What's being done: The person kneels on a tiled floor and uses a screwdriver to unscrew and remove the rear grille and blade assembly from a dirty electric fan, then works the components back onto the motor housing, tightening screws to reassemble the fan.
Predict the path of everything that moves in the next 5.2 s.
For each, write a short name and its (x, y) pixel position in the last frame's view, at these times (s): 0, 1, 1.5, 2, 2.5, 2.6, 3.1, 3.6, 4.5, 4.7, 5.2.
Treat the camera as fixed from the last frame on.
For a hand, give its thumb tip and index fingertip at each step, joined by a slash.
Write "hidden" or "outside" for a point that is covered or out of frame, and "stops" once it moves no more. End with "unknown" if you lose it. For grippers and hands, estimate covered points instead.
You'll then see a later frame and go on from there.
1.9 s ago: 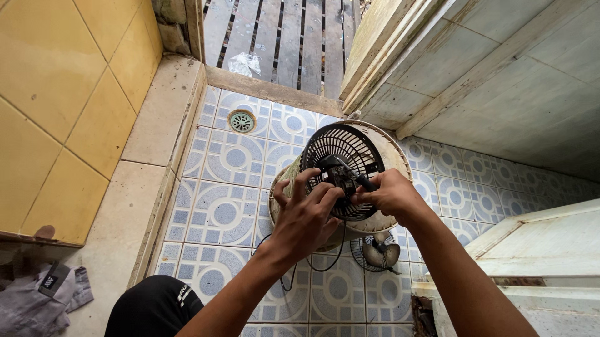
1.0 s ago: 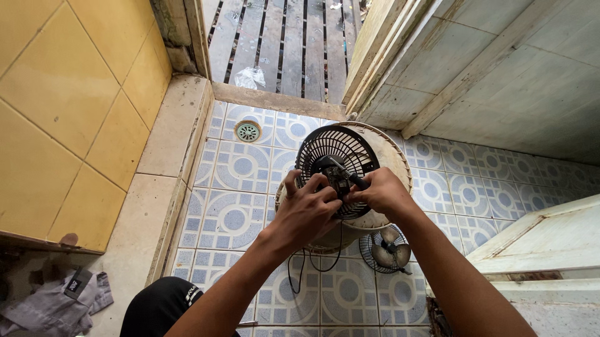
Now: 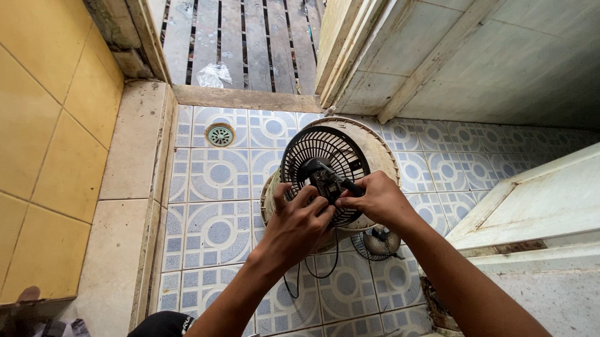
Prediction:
black-handled screwdriver: (347, 184) (393, 240) (379, 221) (382, 222) (381, 221) (381, 222) (372, 213) (365, 198) (397, 221) (438, 227) (450, 205)
right hand: (338, 203)/(343, 201) (395, 250)/(395, 235) (382, 228)/(381, 215) (385, 229)/(383, 218) (385, 228)/(382, 218) (385, 228)/(383, 218) (372, 221)/(377, 206) (363, 203)/(361, 193) (416, 218)/(413, 221) (443, 238)/(430, 233) (477, 212)/(450, 191)

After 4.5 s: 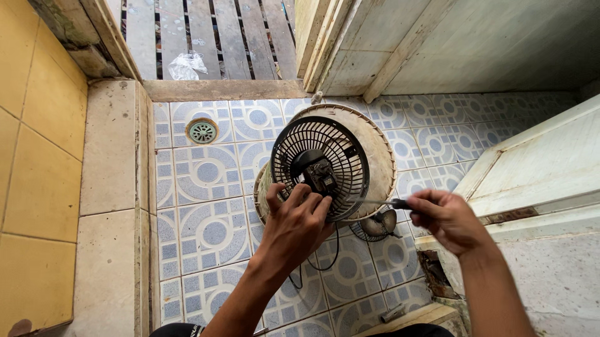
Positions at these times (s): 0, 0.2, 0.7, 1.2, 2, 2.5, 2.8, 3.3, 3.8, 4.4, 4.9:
black-handled screwdriver: (394, 203) (434, 205) (447, 185) (386, 199) (361, 192) (356, 189) (355, 190) (347, 187) (349, 187) (356, 178) (355, 175)
right hand: (413, 199)/(410, 202) (440, 215)/(427, 212) (475, 190)/(447, 171) (387, 201)/(381, 194) (362, 199)/(367, 195) (359, 194)/(376, 200) (359, 189)/(372, 193) (357, 178)/(372, 187) (367, 186)/(373, 189) (354, 189)/(363, 181) (358, 173)/(358, 164)

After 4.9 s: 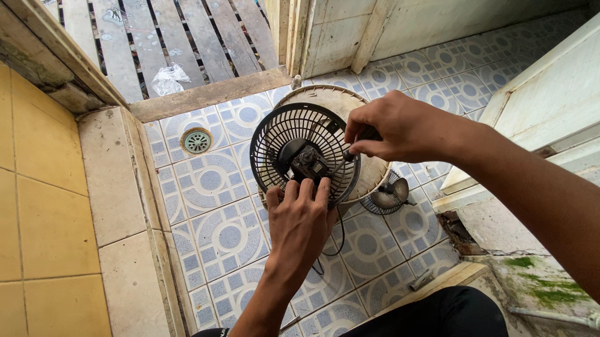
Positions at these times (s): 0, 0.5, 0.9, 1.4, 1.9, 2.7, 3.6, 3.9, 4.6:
black-handled screwdriver: (351, 154) (350, 154) (353, 153) (404, 142) (397, 160) (358, 154) (345, 155) stops
right hand: (352, 151)/(352, 142) (354, 146)/(351, 127) (360, 146)/(361, 142) (414, 129)/(404, 156) (406, 145)/(397, 177) (352, 163)/(369, 143) (358, 155)/(341, 140) (348, 148)/(338, 134) (333, 150)/(351, 132)

